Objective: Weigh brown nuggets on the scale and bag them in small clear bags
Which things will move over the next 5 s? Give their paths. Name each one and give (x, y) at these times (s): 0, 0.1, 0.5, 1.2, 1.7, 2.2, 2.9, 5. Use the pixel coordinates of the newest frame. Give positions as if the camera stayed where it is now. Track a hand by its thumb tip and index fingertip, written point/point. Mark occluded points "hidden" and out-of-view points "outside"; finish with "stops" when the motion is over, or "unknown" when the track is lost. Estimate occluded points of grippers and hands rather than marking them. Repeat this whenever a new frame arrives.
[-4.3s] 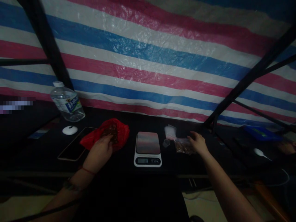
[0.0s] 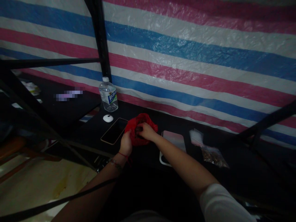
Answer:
small clear plastic cup: (139, 129) (139, 129) (141, 129) (143, 130) (139, 132) (138, 131) (144, 128) (178, 138)

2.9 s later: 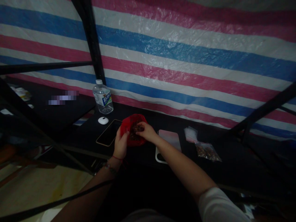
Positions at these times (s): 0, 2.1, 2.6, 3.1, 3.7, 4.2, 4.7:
red plastic bag of brown nuggets: (134, 129) (141, 128) stops
small clear plastic cup: (139, 128) (174, 136) stops
pinch of brown nuggets: hidden hidden hidden hidden hidden (137, 124) (149, 123)
right hand: (137, 134)/(136, 127) (183, 143)/(184, 149) stops

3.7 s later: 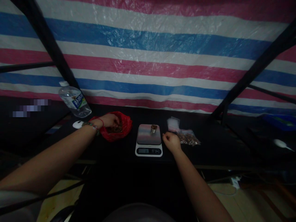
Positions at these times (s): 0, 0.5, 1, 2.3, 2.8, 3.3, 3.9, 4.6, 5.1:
pinch of brown nuggets: hidden (116, 123) (127, 120) (146, 133) stops
left hand: (117, 127)/(119, 127) (117, 126)/(119, 125) (129, 125)/(131, 124) (122, 121)/(122, 122) (118, 127)/(117, 126) (117, 126)/(116, 127) (115, 125)/(117, 125) (117, 126)/(119, 126) (115, 123)/(118, 123)

